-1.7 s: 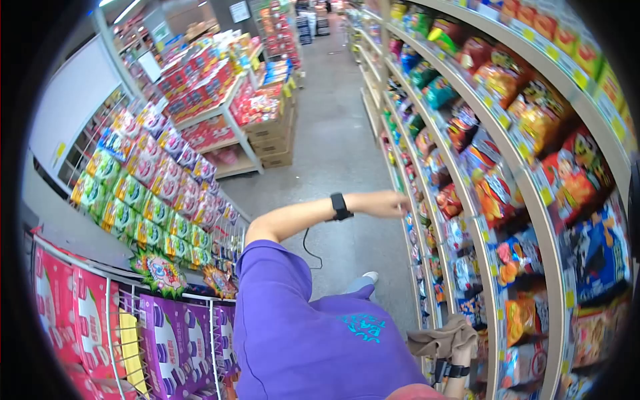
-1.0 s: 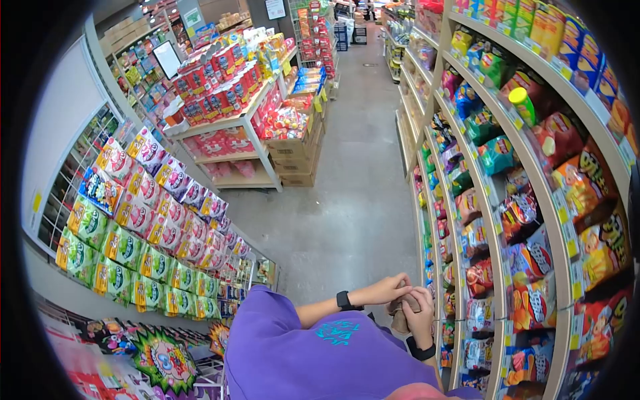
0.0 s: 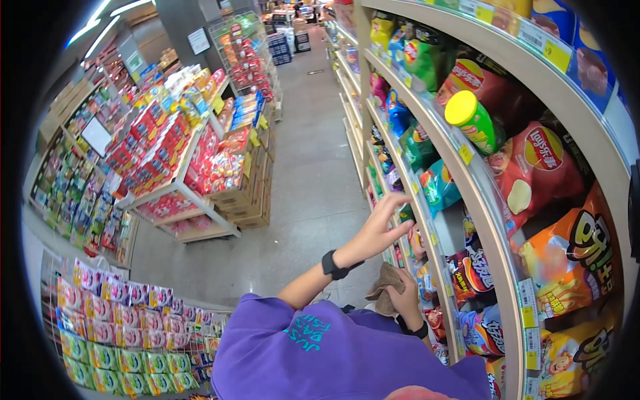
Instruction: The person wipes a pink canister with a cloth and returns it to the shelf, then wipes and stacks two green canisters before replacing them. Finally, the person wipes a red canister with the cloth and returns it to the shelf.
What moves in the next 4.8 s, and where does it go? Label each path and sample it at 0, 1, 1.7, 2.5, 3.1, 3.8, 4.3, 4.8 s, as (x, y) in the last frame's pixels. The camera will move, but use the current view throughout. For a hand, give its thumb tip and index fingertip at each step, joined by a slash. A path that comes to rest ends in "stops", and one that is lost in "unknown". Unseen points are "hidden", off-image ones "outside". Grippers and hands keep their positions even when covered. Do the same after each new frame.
brown cloth: (386, 287) (399, 252) (369, 231) (346, 233) (337, 236) (342, 225) (338, 213) (325, 224)
green chip canister with yellow lid: (472, 121) (435, 143) (351, 230) (336, 227) (333, 231) (333, 235) (328, 225) (325, 217)
left hand: (409, 226)/(410, 203) (441, 167)/(417, 111) (358, 245)/(353, 211) (345, 245)/(340, 208) (342, 246)/(335, 212) (341, 240)/(341, 216) (318, 205)/(344, 211) (306, 199)/(336, 202)
right hand: (385, 286)/(390, 270) (406, 246)/(413, 229) (368, 240)/(367, 218) (347, 236)/(342, 218) (338, 232)/(336, 213) (336, 235)/(336, 216) (327, 229)/(325, 216) (317, 238)/(314, 224)

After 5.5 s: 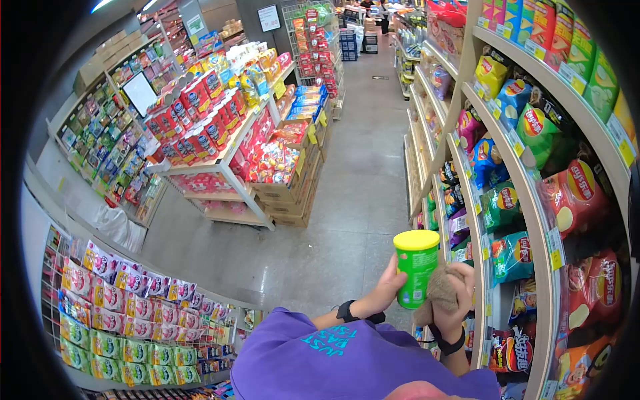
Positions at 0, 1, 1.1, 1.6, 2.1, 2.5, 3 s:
brown cloth: (440, 291) (406, 305) (413, 300) (418, 305) (408, 381) outside hidden
green chip canister with yellow lid: (416, 268) (393, 259) (393, 245) (452, 241) (468, 358) hidden hidden
left hand: (400, 274)/(406, 246) (413, 285)/(401, 233) (414, 272)/(405, 222) (442, 229)/(471, 242) (438, 376)/(514, 321) unknown
right hand: (424, 294)/(441, 277) (407, 283)/(406, 269) (415, 283)/(416, 269) (421, 301)/(426, 283) (431, 374)/(457, 361) outside unknown

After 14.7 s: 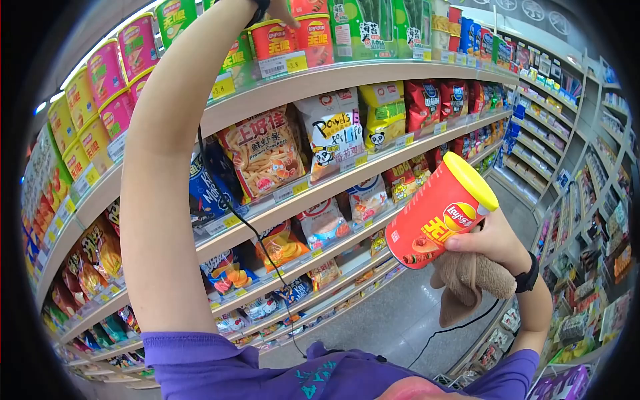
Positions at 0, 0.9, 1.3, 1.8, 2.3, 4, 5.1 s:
brown cloth: (468, 282) (470, 268) (486, 280) (493, 292) (497, 306) (491, 321) (353, 362)
red chip canister with yellow lid: (440, 212) (441, 209) (448, 226) (461, 239) (470, 252) (459, 269) (305, 346)
red chip canister with yellow lid: (310, 7) (410, 70) (479, 145) (502, 164) (505, 172) (498, 186) (207, 382)
left hand: (286, 33)/(268, 13) outside (540, 157)/(503, 93) (545, 181)/(519, 109) (345, 4)/outside (446, 13)/(426, 29) (222, 398)/(190, 349)
right hand: (442, 246)/(436, 187) (440, 233)/(439, 186) (449, 242)/(451, 196) (462, 255)/(470, 206) (468, 271)/(473, 221) (457, 292)/(462, 240) (314, 375)/(286, 338)

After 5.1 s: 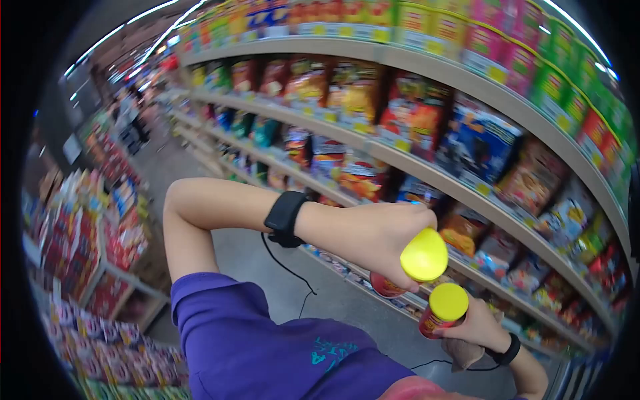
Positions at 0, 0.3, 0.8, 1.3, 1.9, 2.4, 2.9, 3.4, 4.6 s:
brown cloth: (463, 352) (383, 310) (271, 281) (245, 271) (236, 202) (250, 182) (238, 163) (220, 154) (168, 201)
red chip canister with yellow lid: (443, 310) (359, 281) (254, 256) (230, 251) (225, 187) (250, 167) (249, 148) (234, 133) (189, 196)
red chip canister with yellow lid: (410, 263) (270, 244) (241, 349) (225, 307) (210, 254) (203, 129) (248, 84) stops
left hand: (405, 285)/(430, 231) (271, 256)/(270, 226) (249, 346)/(240, 343) (249, 331)/(240, 332) (215, 255)/(202, 259) (203, 136)/(193, 136) (247, 97)/(238, 76) (225, 139)/(236, 117) (184, 191)/(198, 195)
right hand: (435, 333)/(445, 293) (355, 303)/(359, 267) (251, 270)/(258, 249) (226, 261)/(233, 244) (221, 195)/(227, 183) (242, 174)/(256, 161) (238, 150)/(255, 145) (226, 138)/(245, 135) (165, 200)/(166, 191)

